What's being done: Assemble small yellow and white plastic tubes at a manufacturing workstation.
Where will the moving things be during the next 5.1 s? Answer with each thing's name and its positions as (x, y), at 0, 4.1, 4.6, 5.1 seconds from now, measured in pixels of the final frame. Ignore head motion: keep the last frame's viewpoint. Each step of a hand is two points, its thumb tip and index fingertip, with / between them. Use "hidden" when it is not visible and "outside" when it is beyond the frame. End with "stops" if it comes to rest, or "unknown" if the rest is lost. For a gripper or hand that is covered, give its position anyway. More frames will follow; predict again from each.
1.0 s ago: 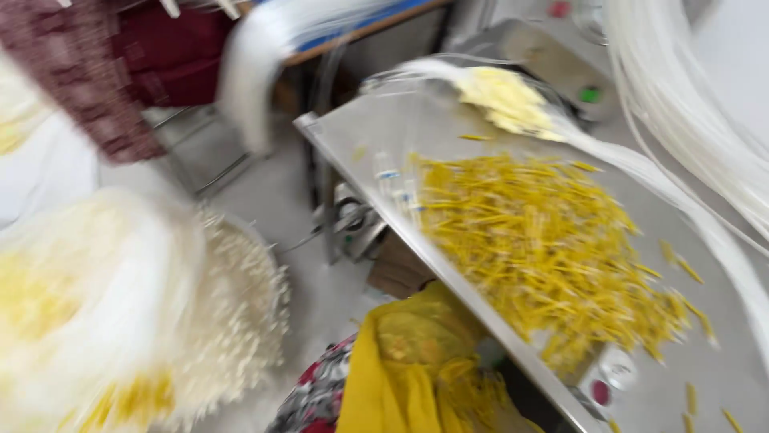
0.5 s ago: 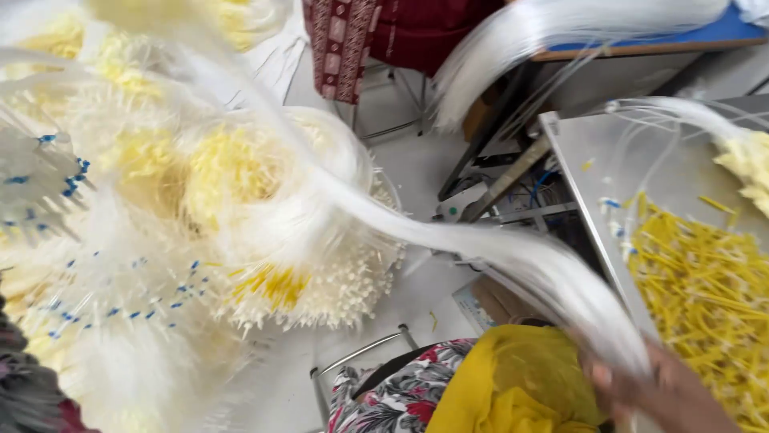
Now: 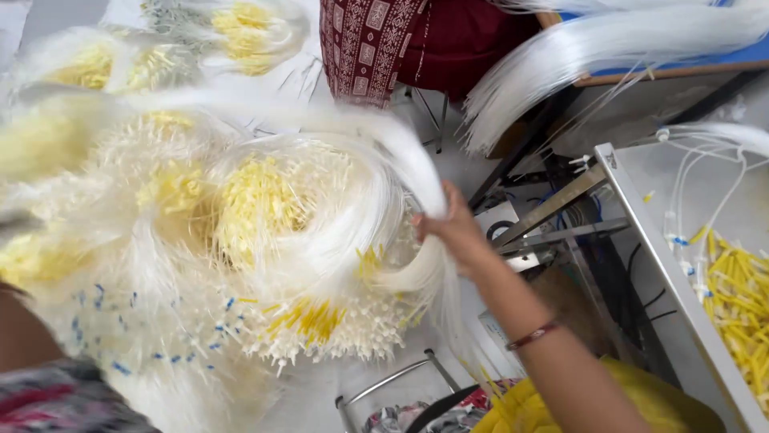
left hand: (92, 204)/(40, 169) outside outside outside

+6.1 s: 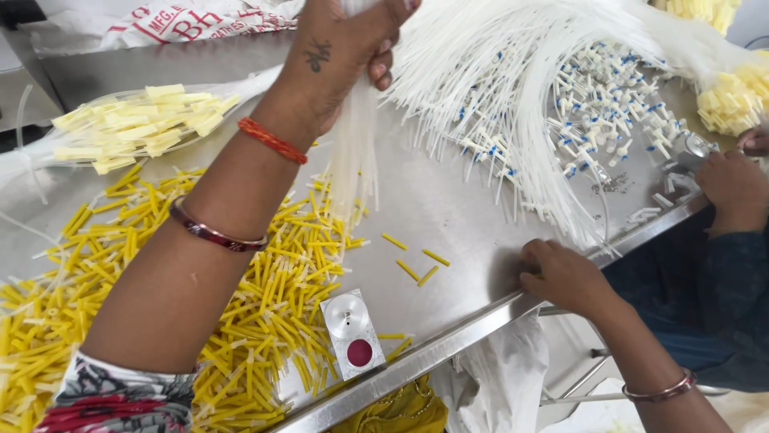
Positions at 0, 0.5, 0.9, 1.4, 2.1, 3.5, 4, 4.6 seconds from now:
long clear tube bundle with pale yellow clamps: (361, 60) (362, 96) (363, 104) (372, 109) (445, 33) (439, 6) (473, 23) (453, 44)
left hand: outside/(407, 22) (414, 27)/(399, 46) (434, 30)/(411, 57) (435, 38)/(413, 67) (540, 94)/(526, 90) (495, 24)/(477, 46) (512, 84)/(487, 58) (403, 205)/(400, 214)
right hand: (517, 281)/(522, 249) (448, 279)/(442, 233) (375, 262)/(371, 232) (455, 280)/(448, 271) (466, 114)/(484, 69) unknown

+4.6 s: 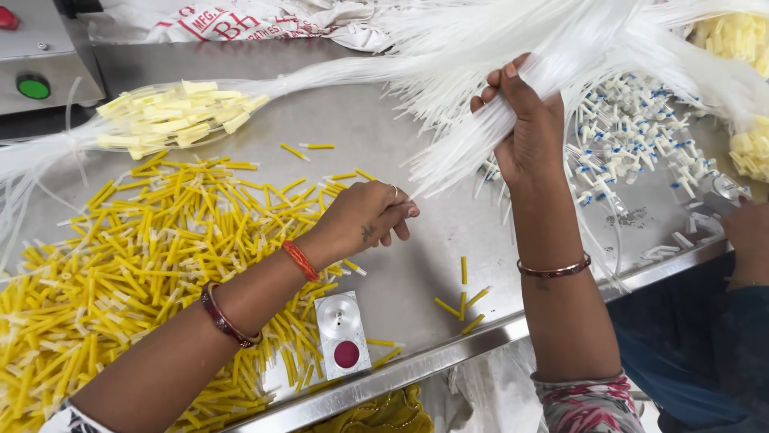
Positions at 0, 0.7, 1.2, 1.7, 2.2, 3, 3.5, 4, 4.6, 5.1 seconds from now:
long clear tube bundle with pale yellow clamps: (481, 54) (487, 56) (480, 62) (481, 60) (481, 66) (468, 68) (469, 61) (459, 68) (461, 99) (402, 133)
left hand: (414, 209)/(410, 218) (425, 225)/(397, 238) (419, 194)/(415, 141) (395, 235)/(394, 221) (422, 222)/(406, 230) (501, 203)/(496, 182) (485, 208)/(478, 164) (451, 197)/(452, 134) (462, 197)/(468, 163) (377, 332)/(375, 324)
right hand: (507, 68)/(514, 66) (475, 100)/(484, 94) (434, 172)/(439, 161) (429, 185)/(434, 175) (452, 154)/(464, 143) (417, 219)/(415, 213) (415, 210)/(411, 207) (407, 220)/(407, 215) (422, 273)/(429, 235) (415, 349)/(410, 295)

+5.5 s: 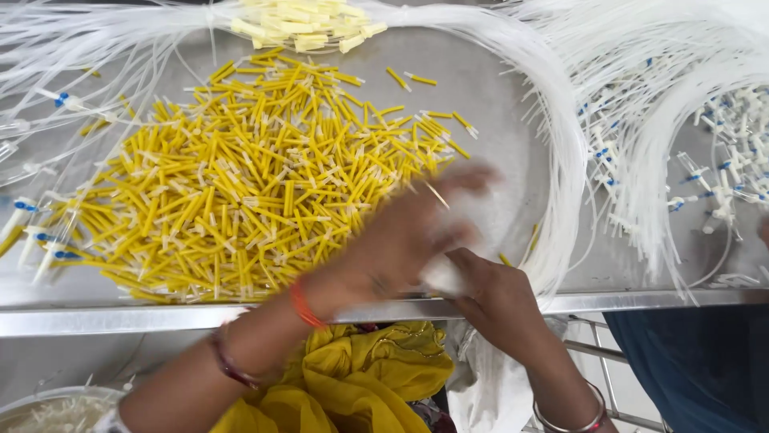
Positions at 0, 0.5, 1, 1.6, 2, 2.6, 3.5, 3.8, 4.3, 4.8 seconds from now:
long clear tube bundle with pale yellow clamps: (547, 78) (548, 96) (543, 107) (557, 127) (572, 162) (590, 180) (582, 188) stops
yellow tube with white connector: hidden hidden hidden (342, 252) (351, 257) (416, 295) (432, 318) (434, 321) (432, 318) (434, 324)
left hand: (471, 223)/(485, 165) (512, 325)/(498, 249) (478, 308)/(478, 258) (330, 263)/(325, 244) (348, 264)/(343, 248) (418, 301)/(419, 290) (424, 323)/(428, 312) (425, 327)/(431, 316) (424, 325)/(432, 312) (426, 331)/(434, 320)
right hand: (451, 298)/(450, 259) (458, 332)/(460, 308) (445, 323)/(448, 298) (456, 324)/(461, 289) (459, 328)/(463, 291) (457, 330)/(470, 300) (460, 330)/(466, 324) (455, 331)/(463, 325) (459, 328)/(466, 323) (455, 334)/(463, 330)

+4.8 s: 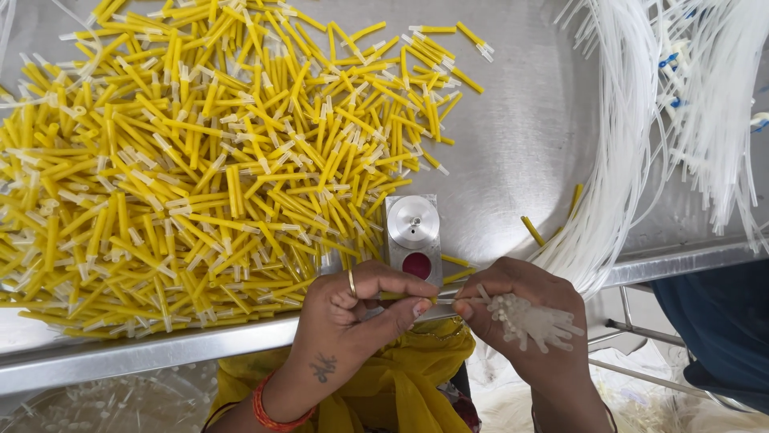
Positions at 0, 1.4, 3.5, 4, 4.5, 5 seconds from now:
long clear tube bundle with pale yellow clamps: (627, 96) (624, 81) hidden (651, 59) (644, 51) (652, 67)
yellow tube with white connector: (428, 300) (391, 372) hidden hidden hidden hidden
yellow tube with white connector: hidden hidden hidden hidden (377, 179) (414, 232)
left hand: (418, 309)/(427, 294) (394, 383)/(393, 370) unknown
right hand: (455, 304)/(465, 296) (477, 308)/(490, 272) unknown

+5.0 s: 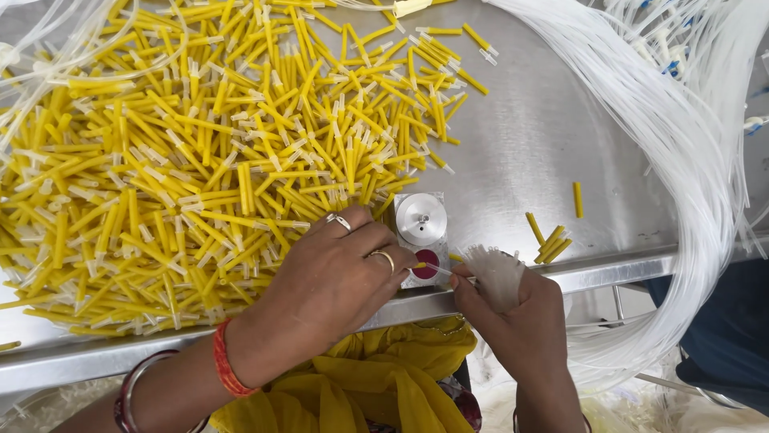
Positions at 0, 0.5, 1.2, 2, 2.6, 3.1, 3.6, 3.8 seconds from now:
long clear tube bundle with pale yellow clamps: (655, 108) (665, 114) (670, 126) (671, 130) (656, 119) (657, 103) (667, 117) (666, 121)
yellow tube with white connector: (416, 265) (419, 270) (432, 297) (435, 314) (427, 316) hidden hidden hidden
yellow tube with white connector: hidden hidden hidden hidden hidden (317, 234) (421, 271) (424, 275)
left hand: (400, 279)/(407, 265) (407, 282)/(407, 273) (424, 307)/(429, 290) (424, 315)/(430, 297) (416, 325)/(413, 314) (323, 276)/(329, 256) (393, 286)/(416, 267) (398, 284)/(412, 272)
right hand: (458, 285)/(460, 271) (469, 292)/(467, 284) (458, 308)/(466, 295) (445, 315)/(448, 306) (445, 317)/(442, 310) (479, 282)/(483, 276) (460, 291)/(462, 275) (453, 291)/(455, 273)

